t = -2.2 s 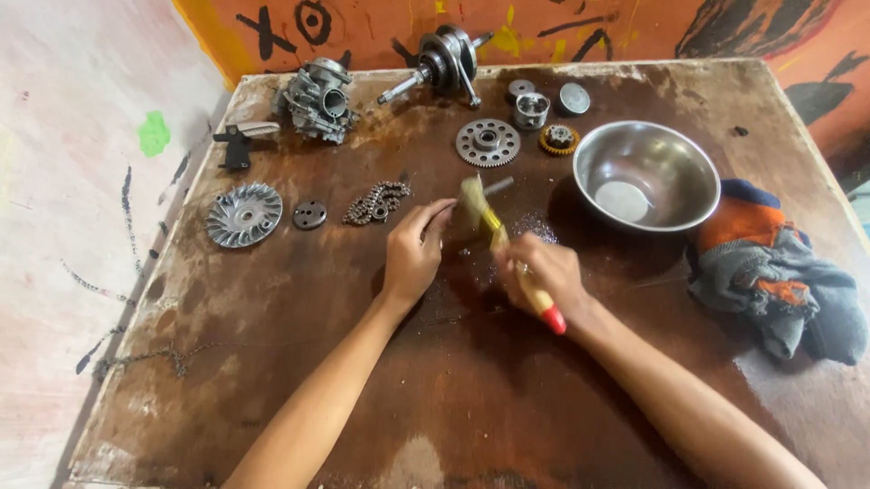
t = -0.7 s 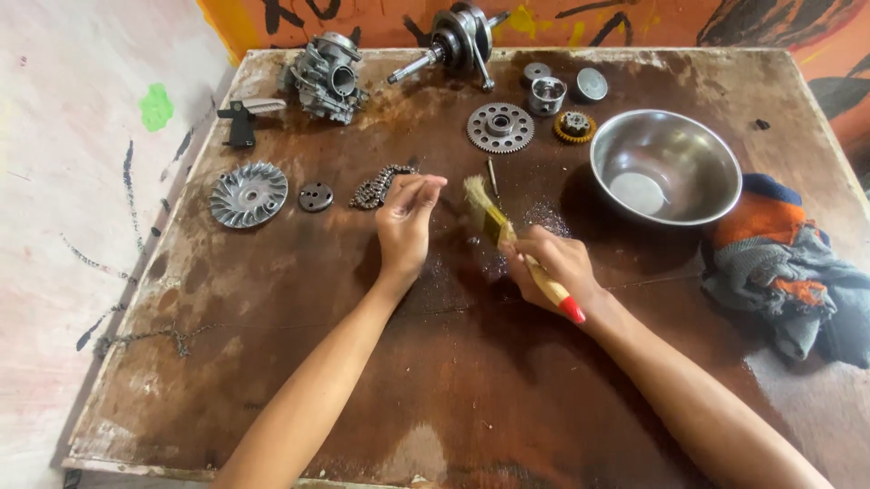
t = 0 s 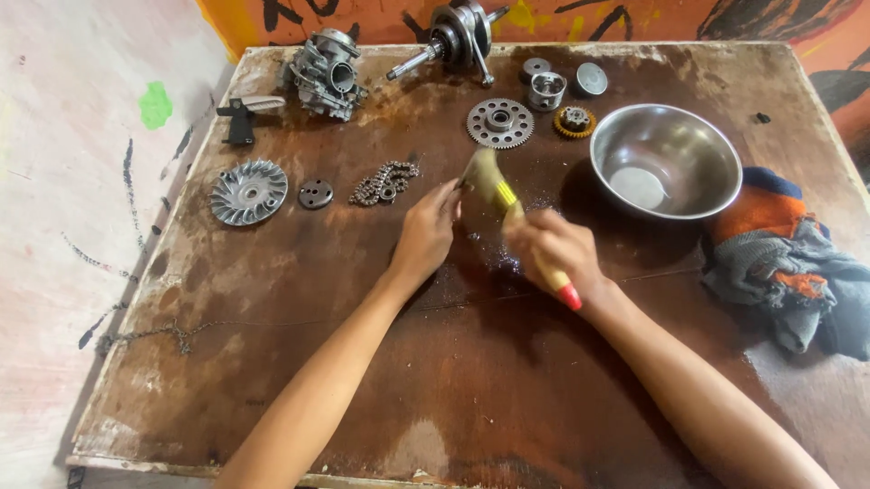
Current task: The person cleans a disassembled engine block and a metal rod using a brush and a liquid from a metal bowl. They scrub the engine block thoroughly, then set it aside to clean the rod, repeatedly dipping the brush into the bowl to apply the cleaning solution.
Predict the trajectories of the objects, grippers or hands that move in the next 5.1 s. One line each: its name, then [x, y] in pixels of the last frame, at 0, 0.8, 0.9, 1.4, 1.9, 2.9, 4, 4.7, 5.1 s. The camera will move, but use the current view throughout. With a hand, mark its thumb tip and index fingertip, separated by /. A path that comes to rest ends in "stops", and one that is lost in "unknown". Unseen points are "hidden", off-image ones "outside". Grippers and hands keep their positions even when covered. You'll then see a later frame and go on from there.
paintbrush with red-tipped wooden handle: [522, 228] [617, 173] [670, 145] [700, 121] [497, 254] [504, 233] [510, 217] [510, 223] [511, 204]
long thin metal rod: [462, 183] [492, 196] [490, 201] [460, 165] [466, 175] [464, 164] [459, 182] [469, 161] [457, 178]
left hand: [456, 196]/[461, 180] [467, 196]/[466, 205] [464, 195]/[464, 205] [442, 183]/[453, 200] [438, 190]/[454, 197] [441, 188]/[450, 190] [448, 192]/[453, 211] stops
right hand: [517, 228]/[522, 227] [604, 157]/[615, 166] [671, 120]/[685, 133] [675, 111]/[683, 127] [491, 279]/[494, 273] [495, 243]/[491, 232] [501, 218]/[516, 228] [512, 243]/[508, 241] [500, 220]/[516, 220]

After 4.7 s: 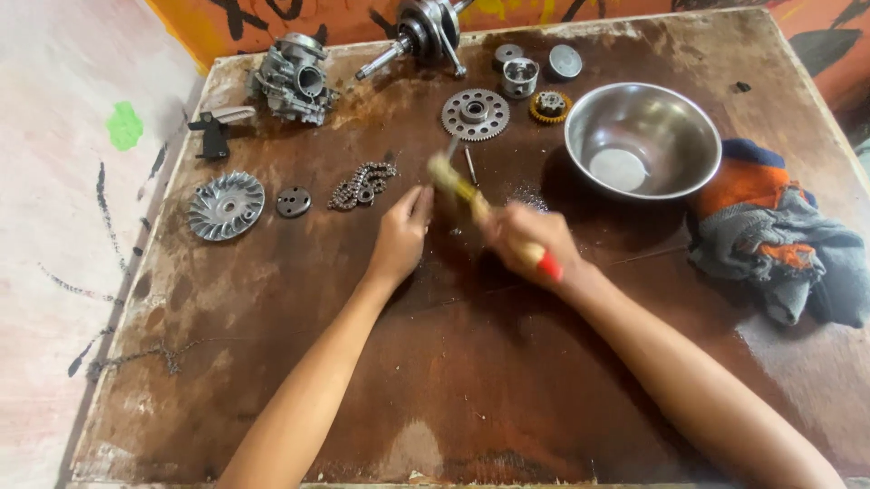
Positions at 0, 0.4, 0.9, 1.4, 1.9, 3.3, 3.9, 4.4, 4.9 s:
paintbrush with red-tipped wooden handle: [492, 217] [489, 199] [491, 189] [501, 187] [507, 190] [496, 202] [497, 192] stops
long thin metal rod: [446, 158] [435, 176] [433, 176] [431, 176] [438, 165] [437, 174] [434, 171] stops
left hand: [431, 192]/[435, 202] [426, 192]/[435, 202] [419, 190]/[434, 198] [421, 189]/[435, 197] [422, 186]/[434, 199] [425, 187]/[429, 194] [426, 189]/[422, 181] [427, 191]/[422, 183] [412, 184]/[427, 202]
right hand: [495, 236]/[492, 235] [479, 215]/[496, 214] [490, 213]/[495, 207] [514, 186]/[517, 191] [520, 189]/[521, 194] [492, 209]/[499, 213] [492, 206]/[496, 204] stops

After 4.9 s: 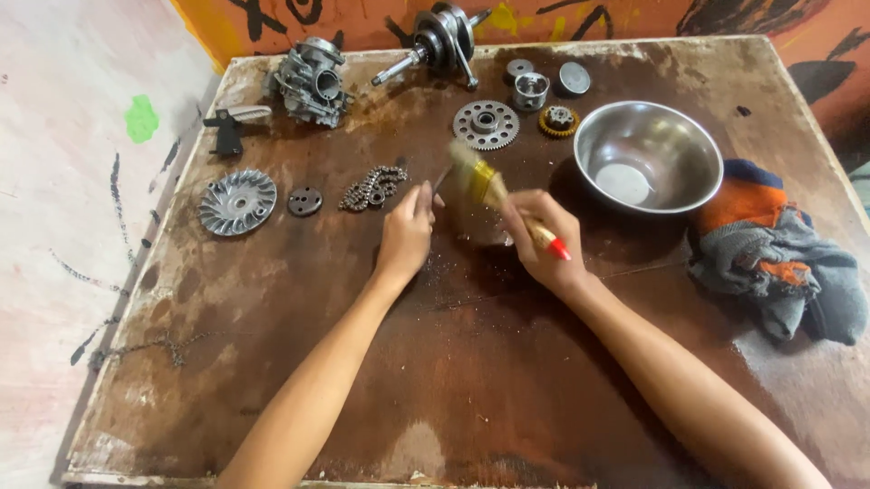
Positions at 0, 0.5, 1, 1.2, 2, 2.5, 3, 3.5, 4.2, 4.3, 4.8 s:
paintbrush with red-tipped wooden handle: [506, 201] [500, 207] [500, 218] [493, 236] [491, 243] [509, 224] [502, 225] [506, 204] [488, 234] [501, 200] [502, 203]
long thin metal rod: [443, 177] [443, 178] [455, 157] [456, 163] [458, 171] [454, 189] [449, 187] [450, 173] [454, 159] [445, 169] [445, 175]
left hand: [426, 186]/[438, 206] [428, 187]/[441, 204] [437, 198]/[441, 193] [435, 204]/[441, 194] [428, 192]/[432, 198] [448, 206]/[454, 203] [445, 205]/[444, 196] [437, 194]/[436, 192] [424, 195]/[434, 197] [426, 188]/[435, 201] [433, 191]/[432, 190]
right hand: [504, 209]/[508, 205] [499, 217]/[503, 210] [497, 223]/[500, 221] [488, 242]/[496, 243] [488, 249]/[493, 249] [503, 228]/[510, 232] [499, 230]/[506, 233] [501, 213]/[511, 213] [488, 239]/[493, 238] [498, 211]/[506, 206] [496, 216]/[501, 214]

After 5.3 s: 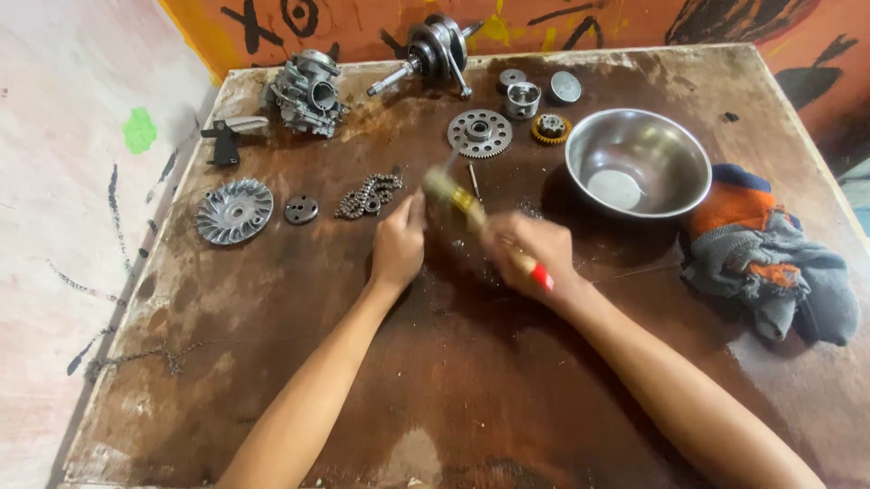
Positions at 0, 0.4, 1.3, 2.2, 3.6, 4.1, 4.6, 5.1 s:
paintbrush with red-tipped wooden handle: [488, 228] [490, 226] [486, 236] [499, 204] [497, 205] [489, 216] [482, 231] [479, 234]
long thin metal rod: [446, 166] [456, 162] [452, 170] [441, 179] [437, 180] [432, 189] [453, 160] [453, 160]
left hand: [419, 197]/[430, 197] [429, 200]/[432, 196] [422, 198]/[429, 197] [432, 202]/[427, 190] [417, 191]/[429, 211] [412, 195]/[427, 228] [417, 197]/[420, 203] [425, 203]/[424, 191]
right hand: [486, 230]/[492, 231] [491, 232]/[494, 227] [487, 245]/[492, 244] [496, 209]/[499, 209] [491, 215]/[492, 210] [484, 226]/[487, 223] [481, 241]/[482, 238] [477, 245]/[471, 239]

